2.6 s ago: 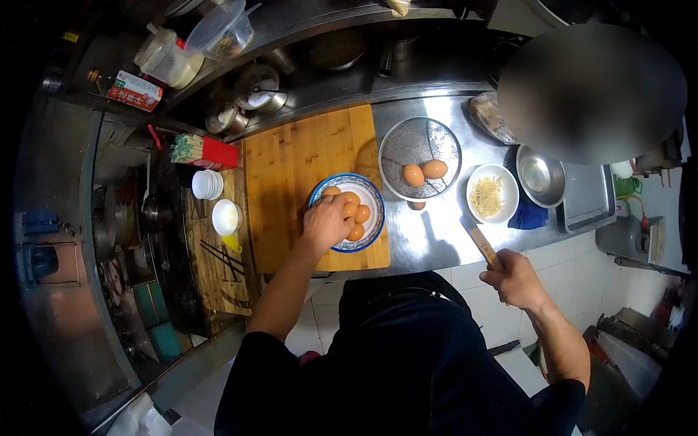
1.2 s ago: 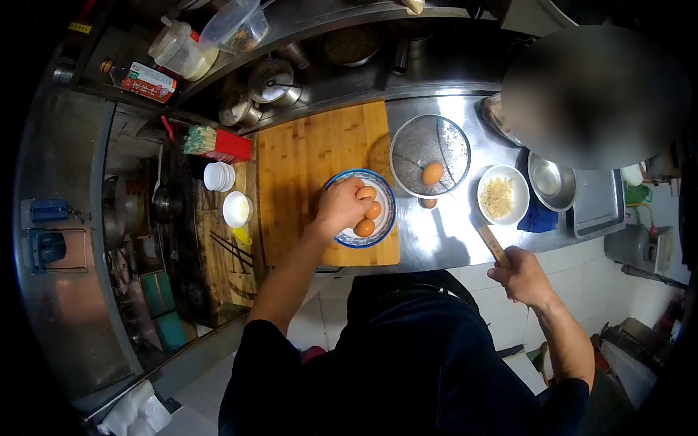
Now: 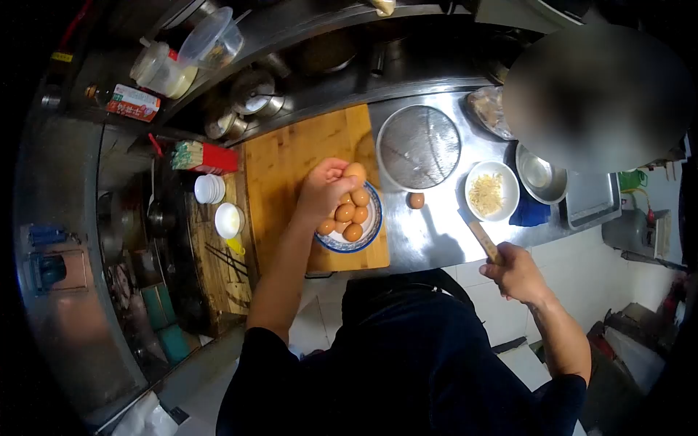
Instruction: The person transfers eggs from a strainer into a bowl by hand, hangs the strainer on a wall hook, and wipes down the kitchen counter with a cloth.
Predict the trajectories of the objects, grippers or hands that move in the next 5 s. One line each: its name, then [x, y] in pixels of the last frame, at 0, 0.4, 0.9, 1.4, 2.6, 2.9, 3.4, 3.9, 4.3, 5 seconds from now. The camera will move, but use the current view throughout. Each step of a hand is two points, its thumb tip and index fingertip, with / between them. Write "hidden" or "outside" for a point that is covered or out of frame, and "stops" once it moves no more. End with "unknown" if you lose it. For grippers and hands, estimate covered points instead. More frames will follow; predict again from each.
mesh strainer with wooden handle: [421, 153] [440, 146] [465, 152] [599, 355] [566, 367] [611, 349] [638, 364] [634, 379] hidden hidden
brown egg: [354, 173] [341, 195] [343, 194] [343, 194] hidden hidden hidden hidden hidden hidden
left hand: [358, 182]/[354, 171] [341, 204]/[336, 187] [371, 231]/[365, 212] [439, 328]/[448, 319] [528, 386]/[535, 373] [575, 377]/[588, 366] [634, 363]/[636, 361] unknown
right hand: [481, 269]/[492, 269] [486, 265]/[494, 266] [492, 278]/[499, 281] [506, 401]/[507, 402] [540, 374]/[537, 372] [586, 355]/[583, 353] [613, 363]/[614, 366] [623, 376]/[624, 379] unknown

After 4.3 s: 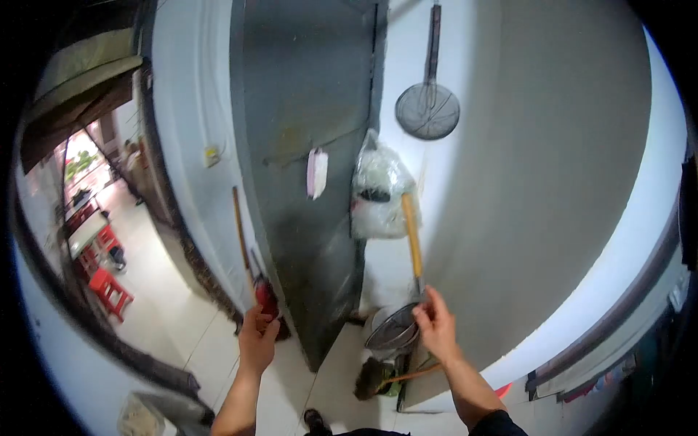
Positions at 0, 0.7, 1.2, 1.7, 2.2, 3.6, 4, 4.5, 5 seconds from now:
mesh strainer with wooden handle: [397, 325] [437, 86] [437, 62] [433, 61] [428, 61] [418, 65] [442, 73] [442, 76] [410, 72]
gray metal door: [305, 174] [293, 134] [276, 119] [269, 118] [269, 119] [262, 121] [267, 120] [271, 122] [282, 131]
left hand: [276, 323]/[262, 308] [289, 277]/[275, 265] [287, 271]/[275, 263] [282, 273]/[276, 264] [283, 269]/[276, 260] [284, 268]/[276, 261] [285, 268]/[277, 260] [283, 270]/[276, 263] [286, 289]/[282, 270]
right hand: [416, 311]/[426, 289] [459, 57]/[464, 50] [455, 40]/[459, 37] [450, 37]/[454, 33] [444, 36]/[449, 32] [430, 38]/[438, 29] [448, 42]/[452, 31] [446, 45]/[455, 36] [411, 170]/[411, 156]

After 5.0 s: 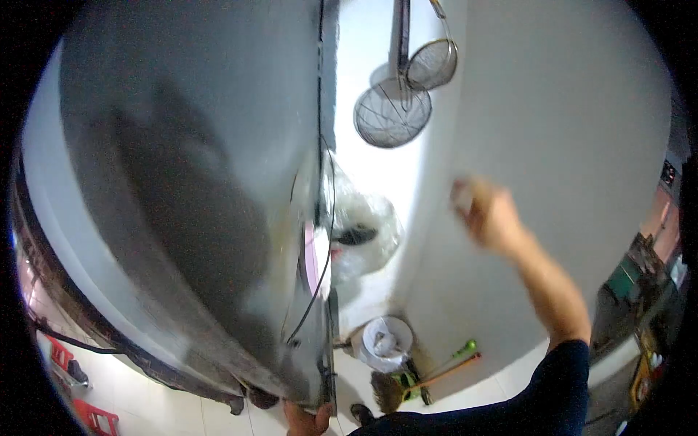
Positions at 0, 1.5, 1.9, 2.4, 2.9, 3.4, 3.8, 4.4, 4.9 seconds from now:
gray metal door: [213, 196] [448, 292] hidden hidden hidden hidden hidden hidden hidden
left hand: [329, 403]/[305, 385] [461, 352]/[444, 341] [516, 424]/[502, 423] [565, 397]/[561, 397] [583, 392]/[580, 391] [596, 386]/[594, 385] [605, 373]/[602, 374] [612, 355]/[609, 357] [612, 352]/[608, 355]
right hand: [456, 211]/[455, 193] outside outside outside unknown

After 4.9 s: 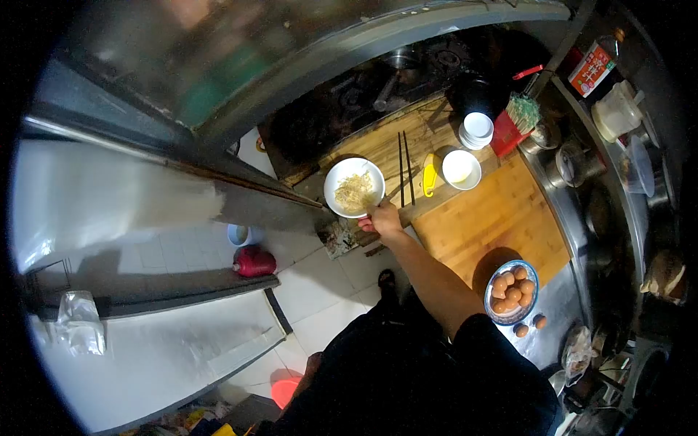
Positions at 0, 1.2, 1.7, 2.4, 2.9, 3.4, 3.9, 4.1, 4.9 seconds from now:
pair of black chopsticks: [406, 169] [470, 196] [489, 181] stops
small white bowl: [461, 170] [461, 170] [461, 170] [442, 140] [452, 146] stops
left hand: [326, 351]/[330, 351] [321, 325]/[322, 324] [319, 327]/[320, 325] [317, 332]/[318, 329] [315, 320]/[316, 317] [327, 300]/[329, 296] [430, 303]/[429, 293] [434, 318]/[432, 311] [459, 322]/[455, 314]
right hand: [366, 204]/[365, 207] [457, 222]/[459, 226] [474, 196]/[470, 207] [447, 161]/[447, 163] [428, 178]/[429, 166] [460, 324]/[459, 320] [503, 335]/[501, 330] [520, 345]/[521, 343] [543, 331]/[547, 331]

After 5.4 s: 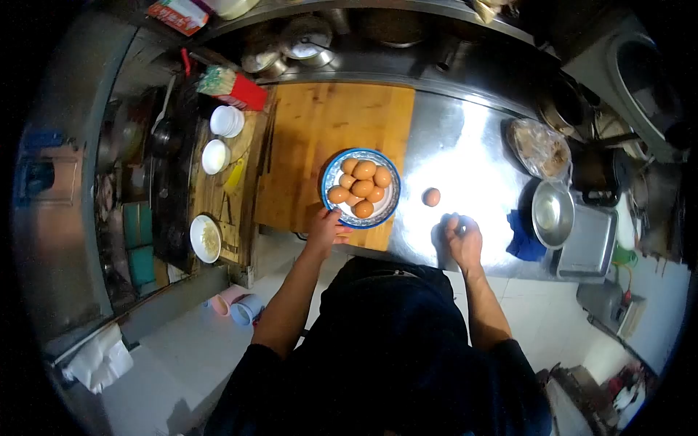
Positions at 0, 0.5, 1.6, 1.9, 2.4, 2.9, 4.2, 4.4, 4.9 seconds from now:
brown egg: [383, 177] [382, 177] [381, 180] [379, 180] [345, 139] [319, 93] stops
brown egg: [364, 170] [364, 170] [362, 172] [361, 172] [328, 133] [302, 90] stops
brown egg: [456, 226] [448, 220] [374, 206] [375, 207] [348, 164] [323, 113] stops
brown egg: [432, 197] [432, 197] [432, 197] [443, 209] [461, 229] [444, 219] [400, 235] [385, 235] [379, 239]
blue-rimmed patterned bowl: [361, 189] [360, 189] [357, 189] [357, 188] [324, 151] [303, 108] stops
blue cloth: [525, 237] [525, 237] [525, 237] [525, 237] [525, 237] [525, 237] [525, 237] [525, 237] [476, 197]
left hand: [340, 208]/[341, 208] [339, 210]/[343, 204] [336, 209]/[338, 203] [335, 209]/[339, 203] [309, 175]/[312, 172] [288, 132]/[292, 129] [413, 250]/[413, 229] [399, 249]/[396, 231] [390, 252]/[389, 234]
right hand: [453, 217]/[455, 223] [442, 227]/[455, 211] [373, 215]/[389, 197] [456, 229]/[468, 212] [455, 231]/[465, 220] [448, 221]/[446, 209] [521, 241]/[536, 236] [521, 239]/[533, 236] [470, 216]/[491, 203]

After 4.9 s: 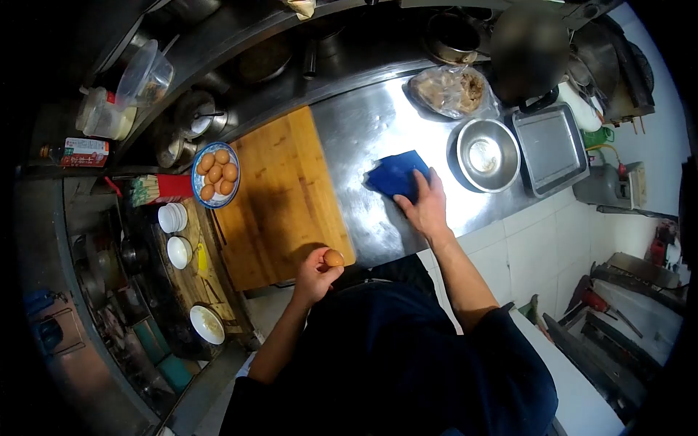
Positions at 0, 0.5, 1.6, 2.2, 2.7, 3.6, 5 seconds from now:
brown egg: [333, 258] [320, 264] [303, 265] [301, 277] hidden hidden hidden
blue cloth: [397, 175] [407, 187] [392, 195] [346, 173] [265, 142] [267, 208] [346, 112]
left hand: [341, 267]/[334, 252] [329, 273]/[322, 258] [311, 273]/[305, 259] [310, 285]/[303, 271] [301, 296]/[292, 285] [288, 302]/[282, 292] [301, 286]/[294, 275]
right hand: [402, 196]/[416, 172] [413, 189]/[414, 176] [392, 204]/[393, 189] [351, 186]/[341, 171] [277, 143]/[265, 138] [281, 224]/[274, 220] [341, 123]/[339, 106]

